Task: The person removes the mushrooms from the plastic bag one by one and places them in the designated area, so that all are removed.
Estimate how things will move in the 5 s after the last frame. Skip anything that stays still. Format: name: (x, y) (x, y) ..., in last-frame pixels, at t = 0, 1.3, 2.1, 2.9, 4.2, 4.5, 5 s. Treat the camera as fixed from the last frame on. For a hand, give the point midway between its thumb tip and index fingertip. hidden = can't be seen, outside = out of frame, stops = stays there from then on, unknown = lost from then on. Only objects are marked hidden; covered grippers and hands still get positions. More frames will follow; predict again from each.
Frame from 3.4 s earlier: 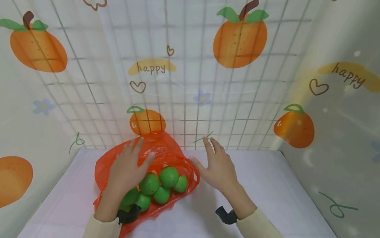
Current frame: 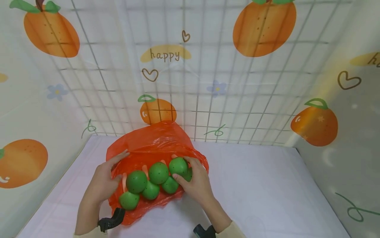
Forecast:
green-capped toy mushroom: (178, 167) (183, 161) (199, 153) (232, 142) (243, 153) (246, 154) (250, 157)
right hand: (191, 163) (197, 158) (214, 150) (247, 141) (258, 150) (262, 152) (267, 156)

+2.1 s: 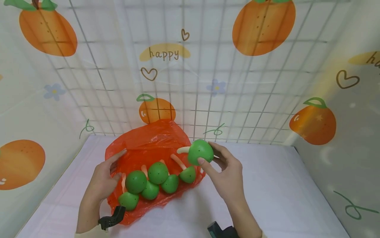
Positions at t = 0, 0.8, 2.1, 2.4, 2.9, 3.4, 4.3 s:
green-capped toy mushroom: (199, 152) (232, 141) (242, 152) (245, 153) (249, 156) (249, 162) (250, 163)
right hand: (214, 150) (247, 141) (257, 149) (261, 151) (266, 155) (267, 158) (270, 157)

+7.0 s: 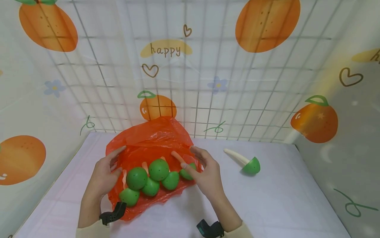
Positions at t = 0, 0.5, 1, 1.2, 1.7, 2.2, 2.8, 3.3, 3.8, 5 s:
green-capped toy mushroom: (159, 169) (159, 169) (159, 169) (159, 169) (159, 169) (158, 169) (158, 169) (160, 167) (161, 163) (183, 149)
right hand: (198, 154) (183, 161) (177, 167) (177, 167) (175, 167) (173, 165) (173, 165) (175, 163) (178, 160) (203, 148)

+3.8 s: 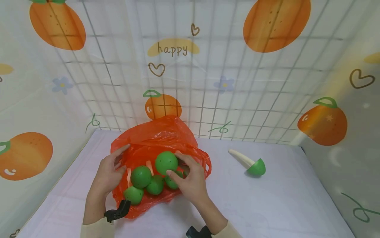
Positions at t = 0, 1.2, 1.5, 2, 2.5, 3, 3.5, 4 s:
green-capped toy mushroom: (166, 163) (188, 149) (204, 142) (225, 137) (232, 139) (233, 144) (232, 146) (234, 148)
right hand: (183, 160) (208, 148) (225, 141) (243, 138) (247, 139) (248, 144) (247, 147) (249, 147)

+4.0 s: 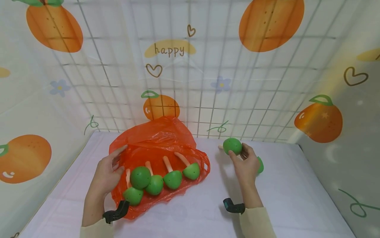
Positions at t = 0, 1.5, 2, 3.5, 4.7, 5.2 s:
green-capped toy mushroom: (232, 147) (233, 153) (232, 157) stops
right hand: (246, 146) (247, 153) (247, 157) (236, 145) (177, 160) (159, 168)

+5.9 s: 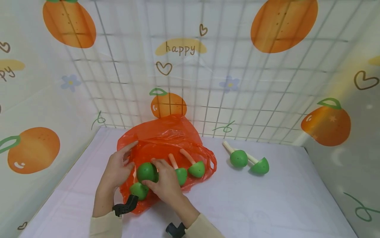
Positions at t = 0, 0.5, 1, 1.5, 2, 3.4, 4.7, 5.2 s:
green-capped toy mushroom: (147, 173) (146, 172) (150, 167) (160, 159) (181, 147) (223, 143) (221, 151) (223, 155)
right hand: (161, 168) (160, 168) (164, 163) (175, 156) (196, 146) (237, 141) (235, 150) (237, 154)

